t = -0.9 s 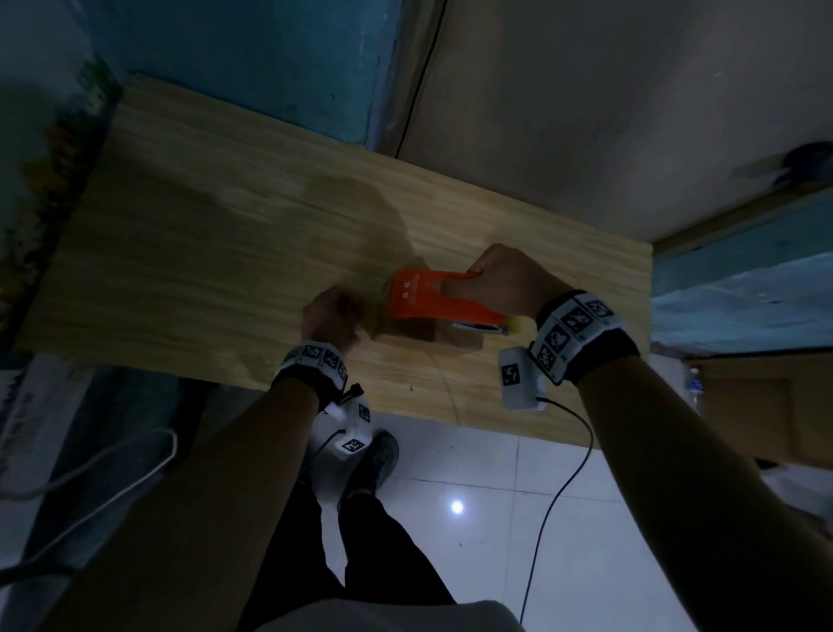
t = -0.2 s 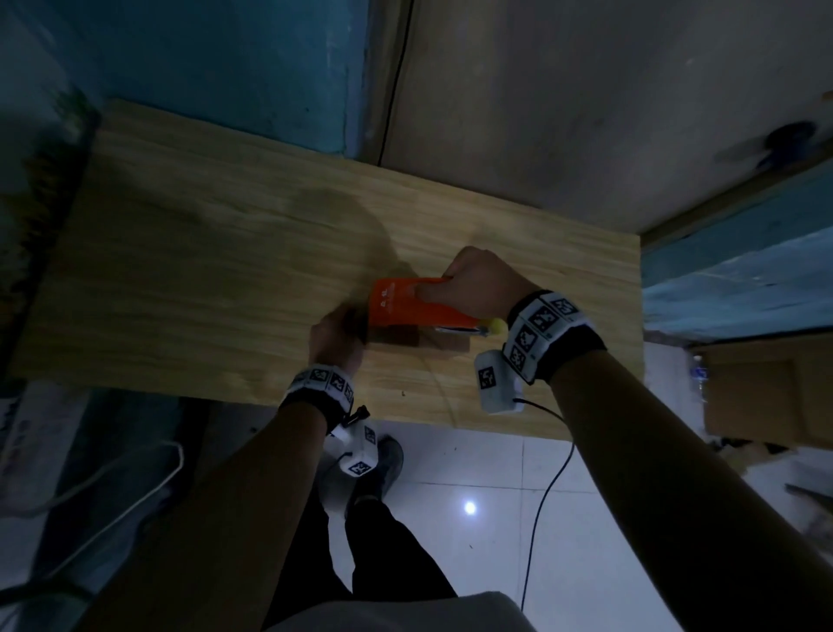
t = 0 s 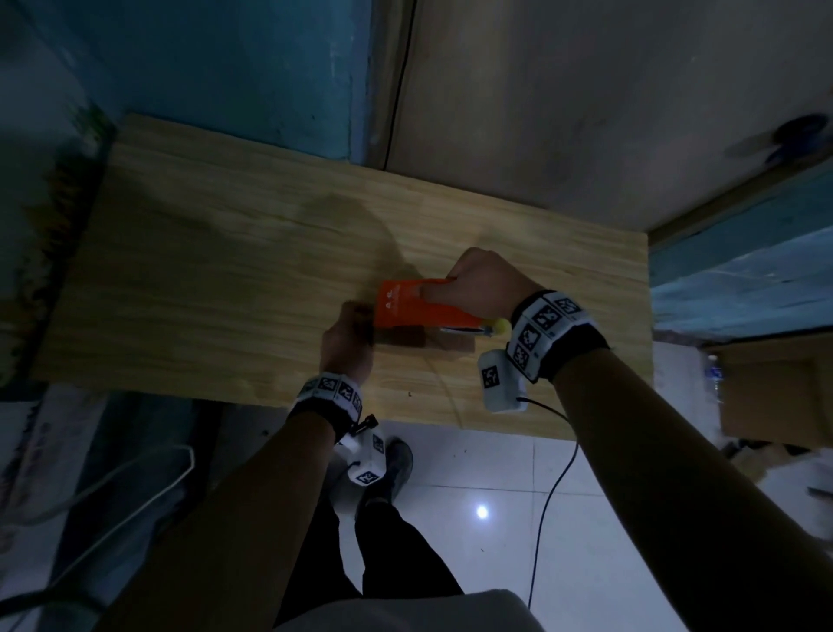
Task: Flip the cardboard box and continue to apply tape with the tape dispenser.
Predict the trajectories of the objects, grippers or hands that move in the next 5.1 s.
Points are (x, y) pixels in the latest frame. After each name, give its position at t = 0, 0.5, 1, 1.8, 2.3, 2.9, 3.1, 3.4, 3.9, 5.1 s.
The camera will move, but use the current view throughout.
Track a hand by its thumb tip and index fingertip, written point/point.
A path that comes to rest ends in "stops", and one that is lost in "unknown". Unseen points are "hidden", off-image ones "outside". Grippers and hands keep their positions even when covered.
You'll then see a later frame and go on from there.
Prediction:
orange tape dispenser: (433, 309) (439, 308) (441, 308) (487, 320) (556, 338) (571, 346) (564, 346) (551, 344) (529, 332) (511, 356)
small cardboard box: (420, 336) (426, 335) (434, 336) (444, 336) (452, 329) (454, 330) (455, 330) (454, 328) (453, 327) (447, 331)
left hand: (369, 317)/(368, 309) (369, 292)/(384, 286) (389, 305)/(388, 288) (396, 292)/(393, 288) (399, 293)/(394, 292) (401, 295)/(395, 293) (402, 294)/(396, 292) (402, 294)/(396, 288) (405, 296)/(397, 290) (398, 298)/(390, 293)
right hand: (415, 288)/(462, 296) (418, 289)/(459, 297) (417, 288)/(464, 302) (463, 305)/(509, 316) (547, 329)/(572, 349) (565, 338)/(586, 357) (556, 336)/(587, 357) (534, 331)/(565, 353) (525, 313)/(548, 320) (495, 342)/(532, 360)

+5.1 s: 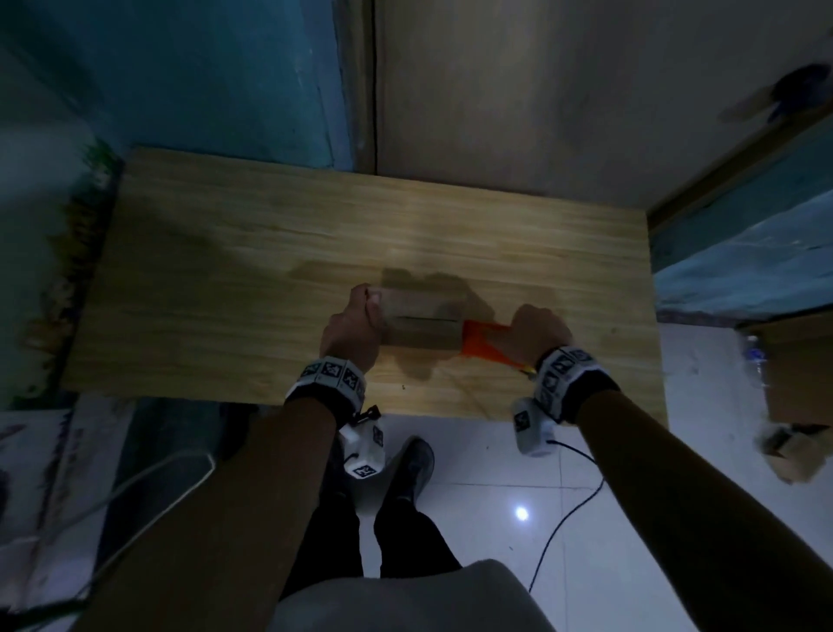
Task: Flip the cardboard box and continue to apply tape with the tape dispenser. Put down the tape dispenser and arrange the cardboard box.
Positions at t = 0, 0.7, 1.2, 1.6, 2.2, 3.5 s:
orange tape dispenser: (495, 343) (526, 311) (504, 329) (518, 334) stops
right hand: (477, 329)/(516, 345) (523, 325)/(534, 307) (512, 321)/(524, 332) (402, 308)/(453, 286) (431, 308)/(442, 298) (430, 320)/(431, 297)

